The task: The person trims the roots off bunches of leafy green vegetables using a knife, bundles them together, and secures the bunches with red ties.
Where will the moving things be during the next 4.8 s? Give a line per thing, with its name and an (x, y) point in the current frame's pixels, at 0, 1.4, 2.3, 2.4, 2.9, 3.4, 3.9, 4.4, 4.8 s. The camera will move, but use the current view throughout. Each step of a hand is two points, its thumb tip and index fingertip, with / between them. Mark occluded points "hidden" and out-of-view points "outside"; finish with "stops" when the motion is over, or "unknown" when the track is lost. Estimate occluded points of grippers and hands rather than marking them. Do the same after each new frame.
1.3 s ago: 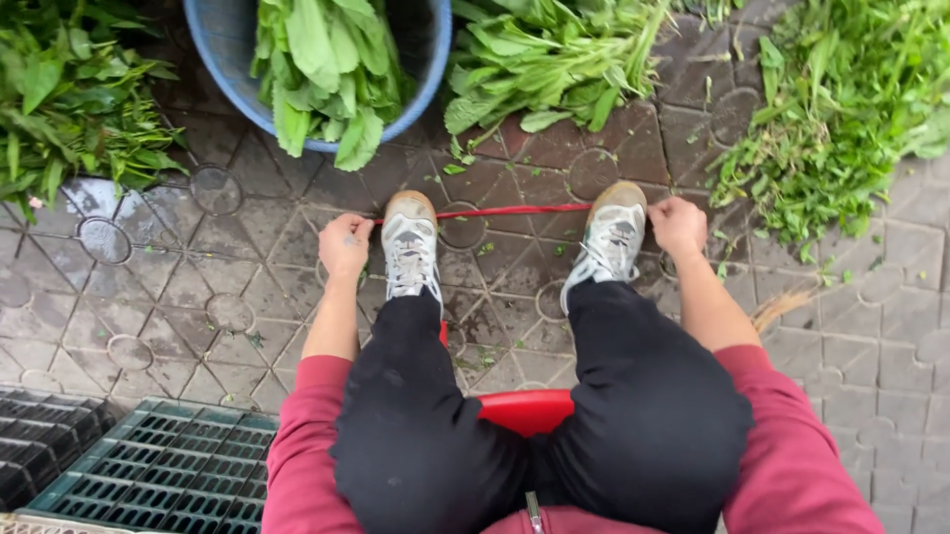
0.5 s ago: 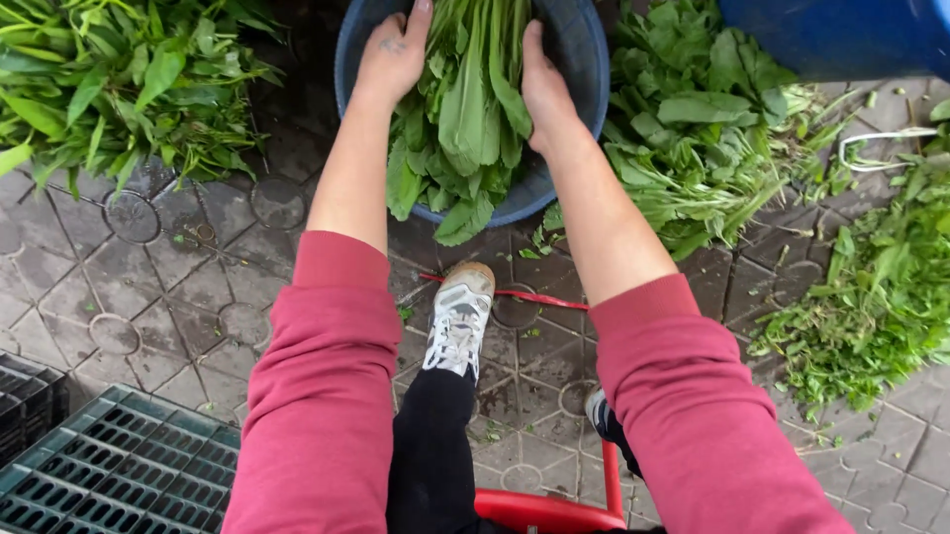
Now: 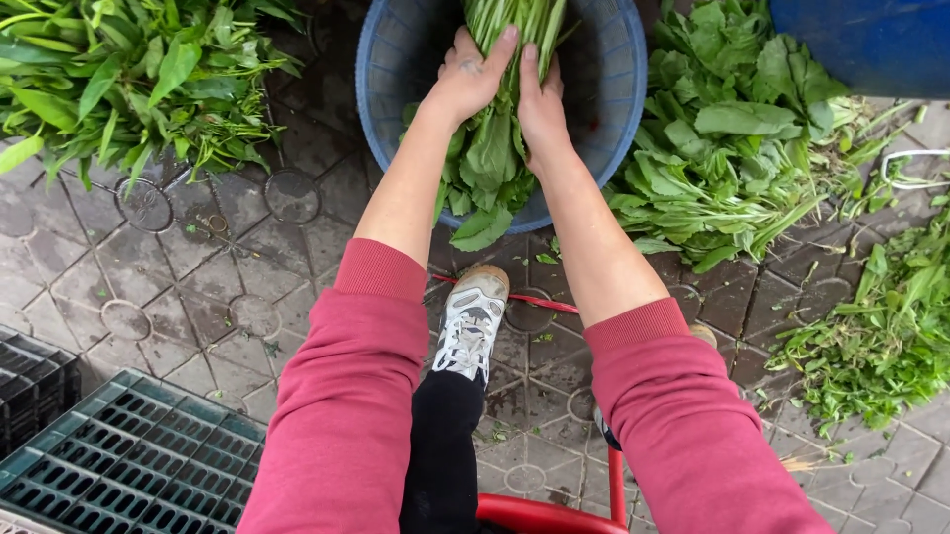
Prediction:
bunch of leafy greens: (494, 111) (551, 334) (552, 329) (551, 326) (544, 316) (516, 303) (519, 309) (552, 320) (558, 322)
wooden-handled knife: hidden hidden hidden hidden hidden (733, 498) (675, 455) (690, 292) (660, 280)
left hand: (508, 35)/(461, 24) (576, 326)/(546, 301) (606, 320)/(534, 277) (622, 327)/(538, 282) (613, 323)/(536, 286) (595, 310)/(524, 278) (606, 315)/(552, 280) (636, 324)/(552, 280) (641, 326)/(559, 279)
right hand: (531, 48)/(545, 37) (600, 347)/(605, 316) (625, 333)/(627, 308) (614, 330)/(614, 305) (603, 334)/(617, 309) (900, 415)/(896, 420) (647, 441)/(648, 454) (682, 291)/(684, 275) (655, 273)/(651, 262)

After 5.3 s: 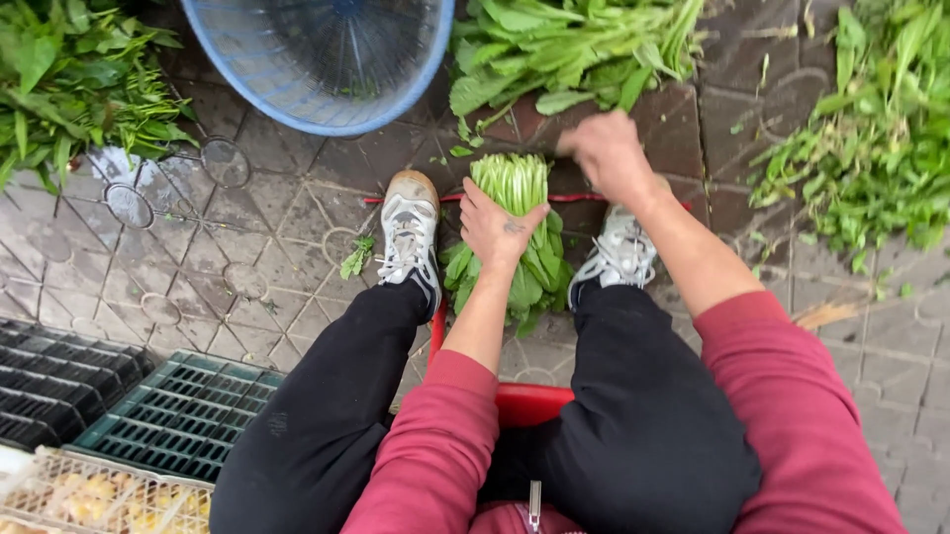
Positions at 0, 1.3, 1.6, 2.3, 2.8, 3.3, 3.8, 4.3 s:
right hand: (569, 144)/(557, 135) (562, 87)/(562, 82) (541, 192)/(546, 180) (547, 190)/(536, 180) (535, 184)/(538, 169) (534, 186)/(540, 174) (533, 185)/(531, 181) (593, 199)/(593, 177)

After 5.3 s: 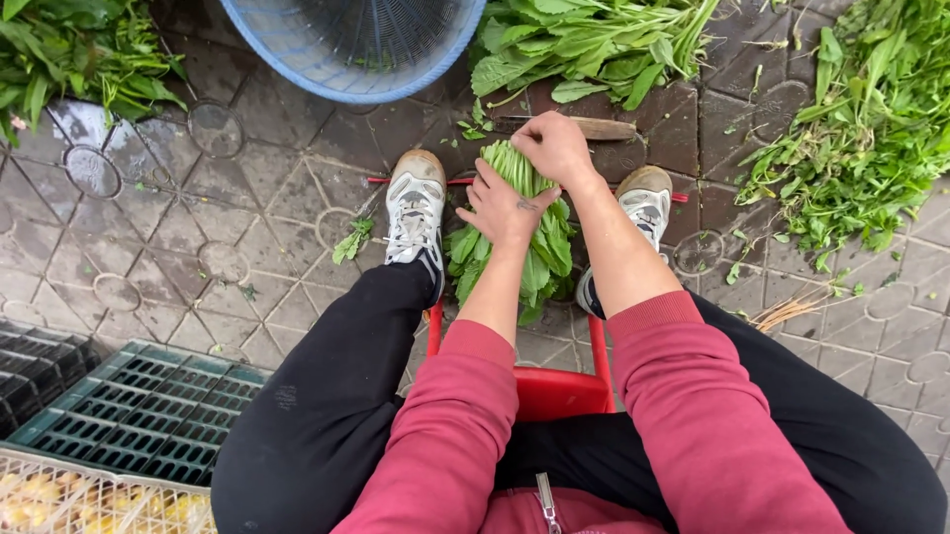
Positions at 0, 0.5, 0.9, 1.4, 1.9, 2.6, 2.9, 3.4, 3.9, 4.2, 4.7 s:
red tie: (460, 181) (460, 181) (460, 181) (460, 181) (460, 181) (460, 181) (460, 181) (460, 181) (460, 181) (460, 181) (565, 189)
right hand: (513, 141)/(514, 140) (593, 168)/(583, 164) (540, 191)/(549, 173) (539, 191)/(546, 167) (569, 179)/(551, 167) (536, 152)/(560, 179) (564, 145)/(556, 160) (549, 156)/(553, 149) (547, 172)/(548, 153) (548, 174)/(548, 162) (576, 192)/(579, 183)

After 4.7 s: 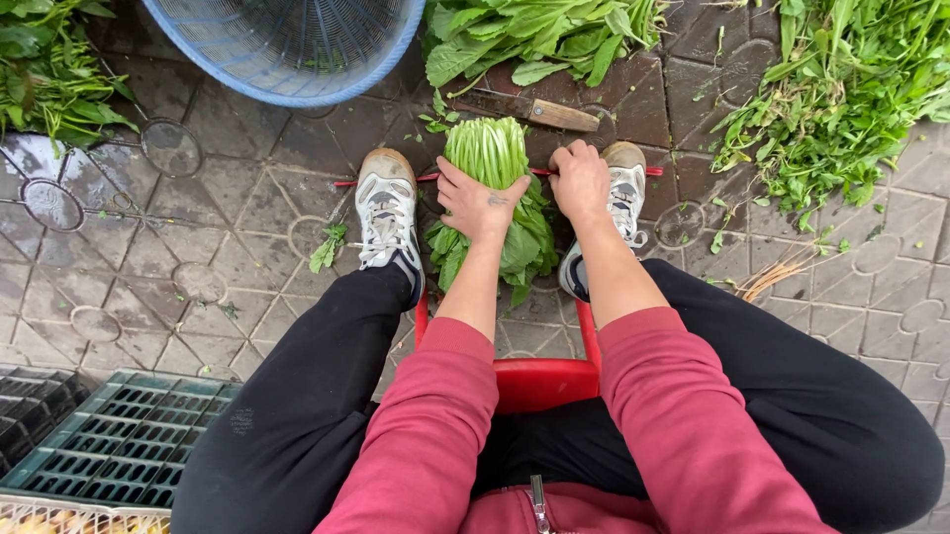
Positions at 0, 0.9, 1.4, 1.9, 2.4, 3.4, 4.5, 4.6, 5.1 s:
red tie: (540, 172) (510, 187) (482, 189) (508, 189) (506, 190) (490, 180) (484, 176) (486, 170) (497, 175)
left hand: (529, 179)/(439, 160) (495, 181)/(442, 160) (468, 180)/(446, 160) (481, 110)/(483, 109) (481, 108)/(476, 116) (480, 191)/(472, 194) (424, 164)/(423, 162) stops
right hand: (553, 173)/(555, 164) (486, 183)/(502, 193) (473, 188)/(500, 196) (471, 186)/(499, 190) (469, 179)/(497, 186) (477, 158)/(494, 180) (473, 162)/(491, 176) (476, 159)/(494, 176) (474, 168)/(496, 179)

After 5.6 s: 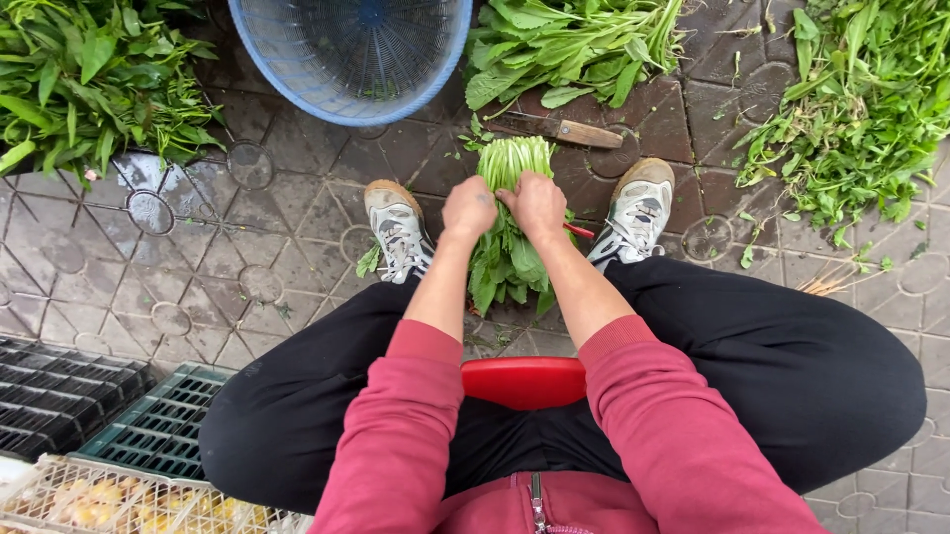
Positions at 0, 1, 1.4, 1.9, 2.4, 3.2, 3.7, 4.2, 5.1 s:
bunch of leafy greens: (509, 223) (498, 214) (548, 184) (556, 176) (560, 183) (513, 171) (478, 276) (617, 282) (579, 422)
red tie: (505, 200) (486, 199) (517, 176) (510, 193) (515, 199) (561, 178) (657, 267) (570, 270) (603, 466)
left hand: (495, 199)/(490, 204) (463, 187)/(461, 187) (497, 235)/(477, 231) (493, 204)/(489, 162) (506, 225)/(502, 172) (587, 271)/(504, 222) outside (530, 168)/(492, 190) (786, 289)/(744, 240)
right hand: (499, 197)/(518, 202) (495, 200)/(506, 209) (503, 209)/(508, 212) (504, 214)/(501, 204) (523, 213)/(521, 216) (541, 181)/(549, 185) (636, 257)/(646, 262) (599, 233)/(594, 243) (592, 472)/(602, 454)

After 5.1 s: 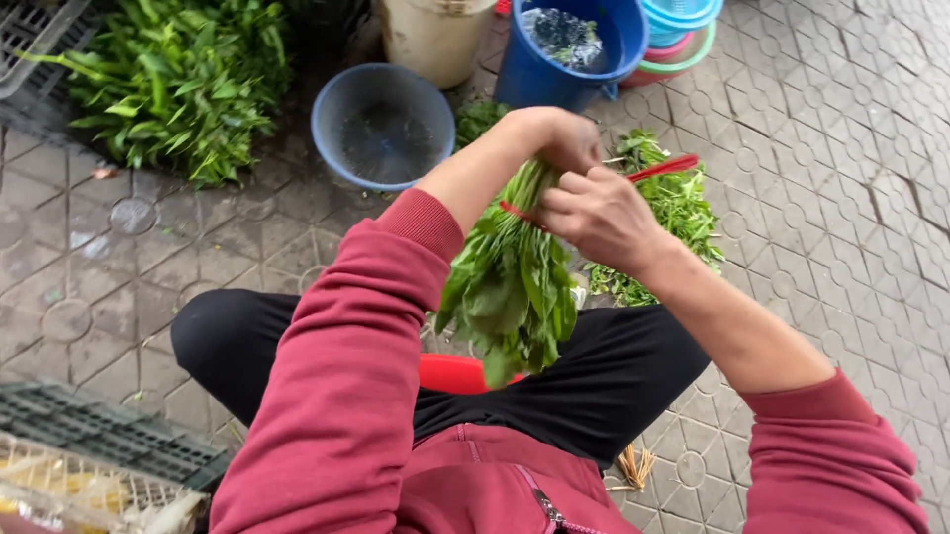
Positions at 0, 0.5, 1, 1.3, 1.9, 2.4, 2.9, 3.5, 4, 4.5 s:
bunch of leafy greens: (515, 267) (486, 135) (522, 244) (502, 195) (504, 274) (471, 150) (476, 243) (478, 252) (488, 250) (484, 258)
red tie: (537, 215) (537, 164) (503, 200) (514, 185) (510, 212) (503, 181) (500, 197) (459, 252) (459, 253) (452, 261)
left hand: (604, 182)/(587, 174) (527, 263)/(529, 258) (572, 138)/(565, 131) (489, 187)/(480, 188) (556, 137)/(562, 134) (486, 281)/(486, 273) (472, 186)/(458, 180) (473, 281)/(463, 300) (462, 267)/(464, 275) (450, 281)/(450, 282)
right hand: (533, 212)/(536, 214) (510, 161)/(515, 168) (514, 186)/(526, 193) (513, 168)/(522, 172) (508, 199)/(520, 200) (497, 169)/(509, 173) (494, 184)/(500, 179) (463, 247)/(468, 253) (462, 264)/(464, 265) (450, 280)/(449, 277)

